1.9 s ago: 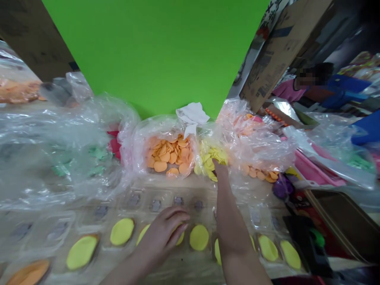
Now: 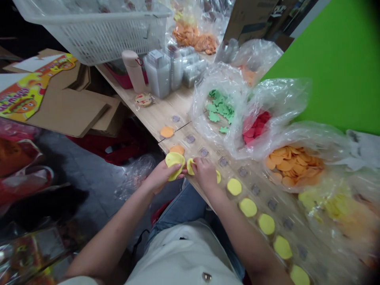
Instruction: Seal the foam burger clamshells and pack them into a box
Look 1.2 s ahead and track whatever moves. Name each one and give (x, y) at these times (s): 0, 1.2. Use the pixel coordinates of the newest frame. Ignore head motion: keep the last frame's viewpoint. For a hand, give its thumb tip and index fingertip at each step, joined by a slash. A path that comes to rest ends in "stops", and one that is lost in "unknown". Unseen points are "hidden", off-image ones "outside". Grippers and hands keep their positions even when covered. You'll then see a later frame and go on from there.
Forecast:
stack of yellow foam discs: (174, 164) (158, 161)
left hand: (184, 166)/(184, 162) (165, 163)/(164, 159)
right hand: (194, 165)/(194, 163) (181, 146)/(183, 140)

